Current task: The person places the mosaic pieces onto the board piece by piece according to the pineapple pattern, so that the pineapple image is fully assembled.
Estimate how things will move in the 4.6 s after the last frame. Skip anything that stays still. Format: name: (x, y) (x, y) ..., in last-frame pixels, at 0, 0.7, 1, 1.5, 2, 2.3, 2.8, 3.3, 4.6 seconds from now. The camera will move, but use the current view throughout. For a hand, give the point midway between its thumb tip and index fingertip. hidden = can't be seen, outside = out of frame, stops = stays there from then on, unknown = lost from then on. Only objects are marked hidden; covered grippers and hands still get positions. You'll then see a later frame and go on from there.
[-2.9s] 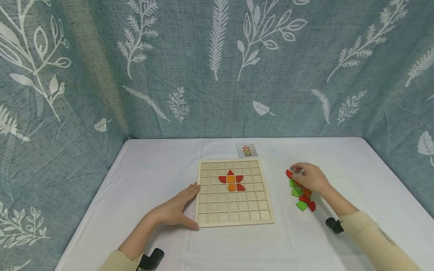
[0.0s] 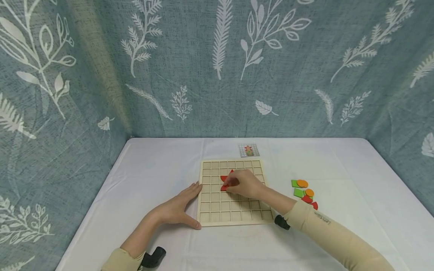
orange circle tile: (301, 183) (301, 183) (301, 183) (301, 183) (301, 183) (302, 182) (299, 182) (275, 186) (245, 194)
right hand: (216, 186) (222, 183) (240, 181) (271, 180) (293, 182) (290, 181) (287, 182) (264, 185) (237, 192)

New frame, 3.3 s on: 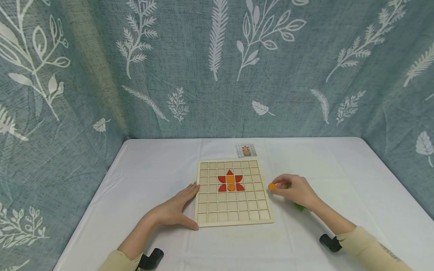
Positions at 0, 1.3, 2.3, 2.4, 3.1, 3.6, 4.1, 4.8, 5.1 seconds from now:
orange circle tile: (273, 186) (242, 194) stops
green square tile: (292, 182) (292, 182) (292, 182) (292, 182) (291, 179) (273, 182) (250, 187) (232, 194) (232, 195)
right hand: (262, 185) (234, 192) (281, 176) (283, 177) (281, 178) (264, 180) (243, 187) (226, 193) (225, 193)

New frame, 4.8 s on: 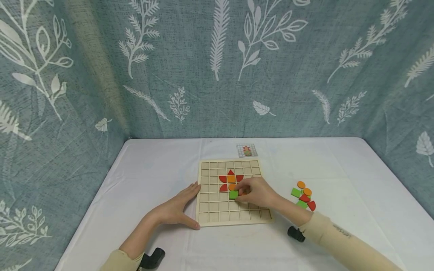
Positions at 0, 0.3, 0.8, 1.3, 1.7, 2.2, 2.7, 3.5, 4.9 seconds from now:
orange circle tile: (301, 184) (301, 184) (301, 184) (301, 184) (301, 184) (301, 184) (292, 182) (250, 187) (224, 197)
right hand: (227, 194) (226, 194) (234, 188) (272, 185) (294, 184) (288, 184) (280, 182) (241, 187) (218, 194)

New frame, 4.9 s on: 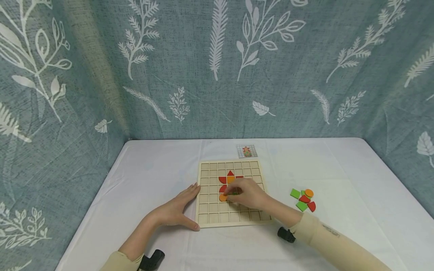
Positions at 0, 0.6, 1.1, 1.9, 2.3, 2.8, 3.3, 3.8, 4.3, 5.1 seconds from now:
green square tile: (296, 193) (296, 193) (296, 193) (295, 193) (294, 193) (284, 184) (265, 187) (250, 196) (244, 204) (241, 203)
right hand: (218, 195) (256, 185) (289, 187) (285, 192) (283, 191) (274, 184) (255, 186) (241, 195) (235, 203) (251, 192)

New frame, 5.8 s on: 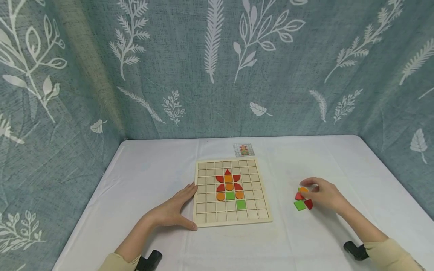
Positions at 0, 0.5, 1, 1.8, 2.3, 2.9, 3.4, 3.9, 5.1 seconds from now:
orange circle tile: (303, 190) (294, 188) (292, 191) (281, 189) (250, 196) (230, 205) stops
green square tile: (298, 201) (298, 201) (298, 201) (298, 201) (298, 201) (298, 201) (298, 201) (298, 201) (286, 195)
red quarter-circle tile: (299, 196) (291, 196) (289, 199) (282, 201) stops
right hand: (289, 186) (282, 188) (281, 190) (268, 188) (239, 197) (222, 203) (226, 201) (261, 191) (277, 189)

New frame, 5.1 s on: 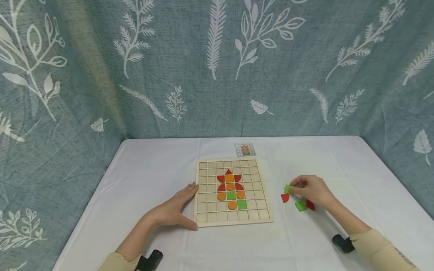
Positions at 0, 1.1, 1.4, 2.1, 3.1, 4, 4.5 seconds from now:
green square tile: (289, 190) (271, 188) (253, 195) (226, 205) stops
right hand: (279, 187) (262, 187) (246, 194) (219, 204) (232, 199) (281, 197) (296, 202)

